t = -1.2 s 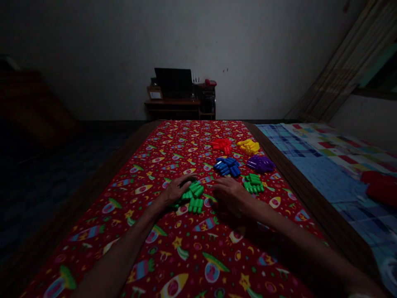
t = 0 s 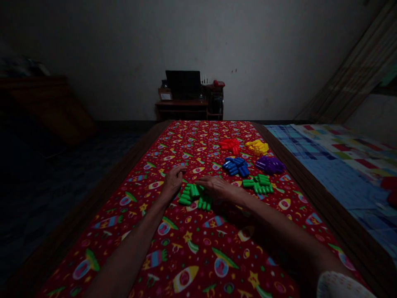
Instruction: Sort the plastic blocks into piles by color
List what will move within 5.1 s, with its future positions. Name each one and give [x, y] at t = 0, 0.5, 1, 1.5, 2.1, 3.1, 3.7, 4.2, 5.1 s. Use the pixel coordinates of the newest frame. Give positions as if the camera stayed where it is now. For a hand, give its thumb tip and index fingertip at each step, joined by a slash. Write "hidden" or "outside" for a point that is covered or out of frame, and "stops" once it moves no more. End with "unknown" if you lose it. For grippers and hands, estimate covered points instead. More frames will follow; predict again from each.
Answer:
green plastic block: [200, 188] [252, 178] [253, 178] hidden hidden hidden hidden hidden hidden
green plastic block: [204, 204] [204, 204] [204, 204] [204, 204] [249, 192] [255, 194] stops
green plastic block: [194, 191] [194, 191] [194, 191] [194, 191] [194, 191] hidden [266, 191] [268, 197] [268, 197]
green plastic block: [187, 193] [187, 193] [187, 193] [187, 193] [187, 193] [187, 193] [187, 193] [187, 193] [261, 182]
right hand: [205, 191]/[193, 185] [254, 184]/[253, 182] [252, 182]/[253, 183] [226, 193]/[228, 194] [250, 197]/[252, 196] [212, 198]/[203, 192] [269, 191]/[261, 190] [213, 204]/[205, 198] [256, 182]/[251, 182]

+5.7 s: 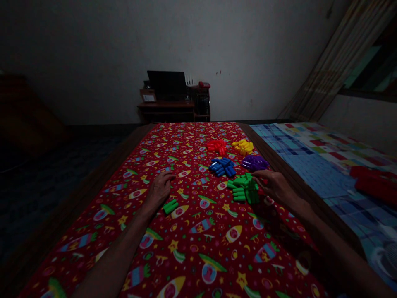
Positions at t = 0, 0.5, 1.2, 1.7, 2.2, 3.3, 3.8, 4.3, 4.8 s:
small green plastic block: [171, 207] [169, 202] [236, 187] hidden hidden hidden hidden hidden hidden
left hand: [169, 180]/[176, 179] [166, 179]/[174, 177] [168, 180]/[175, 178] [169, 180]/[175, 179] [169, 181]/[175, 179] [149, 177]/[142, 171] [147, 179]/[139, 173] stops
right hand: [254, 180]/[249, 179] [168, 221]/[165, 212] [237, 189]/[230, 184] [238, 184]/[232, 182] unknown

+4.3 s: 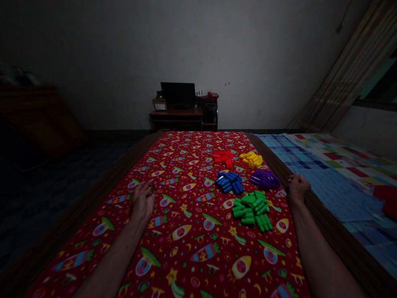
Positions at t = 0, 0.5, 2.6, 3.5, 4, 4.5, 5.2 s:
heap of colorful plastic blocks: [245, 185] [245, 185] [236, 188] [227, 192] [223, 191] [188, 181] [183, 183]
left hand: [152, 191]/[144, 185] [152, 190]/[144, 185] [138, 188]/[143, 186] [142, 186]/[147, 182] [276, 257]/[278, 246] [206, 207]/[211, 204] [201, 218]/[208, 209]
right hand: [296, 173]/[289, 178] [295, 173]/[287, 178] [219, 151]/[214, 156] [229, 155]/[225, 155] [227, 164]/[222, 167] [191, 161]/[184, 170] [222, 209]/[218, 190]

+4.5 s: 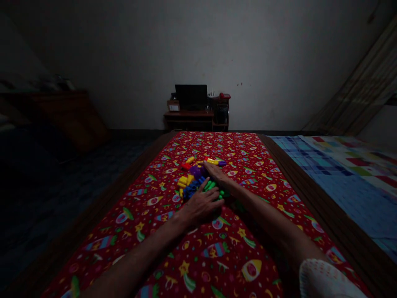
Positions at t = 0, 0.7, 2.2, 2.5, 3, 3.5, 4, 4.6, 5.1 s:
heap of colorful plastic blocks: [200, 180] [195, 181] [192, 182] [182, 191] [191, 197] [188, 197] [193, 201] [186, 189] [191, 193]
left hand: [216, 205]/[222, 204] [211, 216]/[219, 208] [176, 165]/[170, 158] [182, 159]/[183, 157] [191, 188]/[198, 177] [174, 204]/[177, 184] [180, 173]/[181, 160] [189, 230]/[194, 200] [190, 227]/[193, 199]
right hand: [204, 160]/[196, 168] [232, 209]/[228, 190] [206, 160]/[203, 160] [181, 170]/[179, 168] [186, 155]/[187, 156] [175, 157]/[173, 156] [181, 169]/[185, 177] [195, 217]/[185, 205] [219, 221]/[211, 193]

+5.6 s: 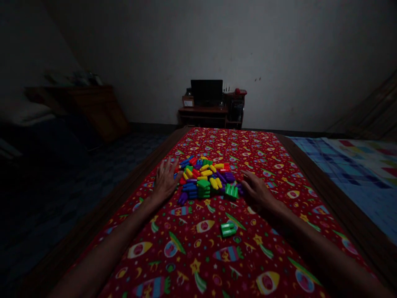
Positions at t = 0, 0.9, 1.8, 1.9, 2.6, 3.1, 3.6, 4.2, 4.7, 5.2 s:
heap of colorful plastic blocks: [206, 180] [211, 186] [229, 200] [229, 201] [239, 200] [239, 201] [239, 194] [236, 188] [237, 193] [237, 193]
small yellow plastic block: hidden hidden hidden hidden hidden hidden hidden hidden [251, 173] [273, 157]
left hand: [181, 172]/[178, 161] [207, 156]/[209, 153] [253, 175]/[257, 176] [238, 171]/[243, 169] [225, 183]/[227, 170] [235, 168]/[238, 162] [247, 244]/[264, 236] [240, 217]/[247, 194] [201, 168]/[201, 158] [200, 169]/[200, 163]
right hand: [243, 182]/[239, 174] [257, 171]/[250, 173] [269, 167]/[262, 165] [270, 166]/[262, 163] [270, 166]/[258, 166] [257, 163]/[246, 165] [259, 221]/[253, 195] [255, 210]/[248, 193] [253, 173]/[248, 169] [274, 159]/[271, 159]

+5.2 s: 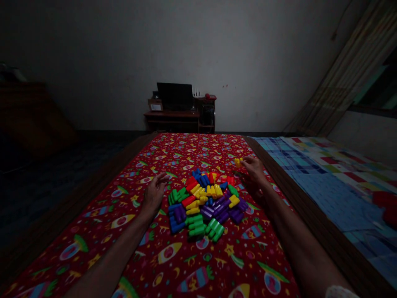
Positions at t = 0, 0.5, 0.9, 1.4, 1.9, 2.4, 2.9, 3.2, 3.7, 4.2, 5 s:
small yellow plastic block: [238, 161] [251, 160] [254, 163] [254, 163] [254, 163] [254, 163] [254, 163] [254, 163] [254, 163] [254, 163] hidden
small yellow plastic block: [215, 176] [215, 176] [214, 175] [250, 164] [255, 167] [255, 167] [255, 167] [255, 167] [255, 167] [255, 167] hidden
yellow plastic block: [218, 190] [218, 190] [218, 190] [218, 190] [219, 193] [222, 177] [247, 164] [247, 164] [247, 164] [247, 164] hidden
yellow plastic block: [211, 191] [211, 191] [211, 191] [211, 191] [211, 191] [211, 191] [211, 191] [209, 196] [245, 164] [249, 167] hidden
yellow plastic block: [198, 190] [198, 190] [198, 190] [198, 190] [198, 190] [198, 190] [198, 190] [198, 190] [198, 190] [195, 190] [242, 161]
left hand: [166, 182]/[166, 175] [166, 183]/[168, 177] [167, 184]/[170, 178] [167, 185]/[171, 180] [166, 186]/[171, 181] [167, 186]/[172, 182] stops
right hand: [241, 162]/[239, 162] [247, 158]/[245, 154] [216, 180]/[209, 176] [248, 163]/[247, 158] [218, 190]/[210, 189] [227, 176]/[216, 171] [245, 160]/[241, 158] [210, 200]/[200, 196] [242, 165]/[239, 162] [202, 187]/[196, 184] [245, 159]/[243, 157]

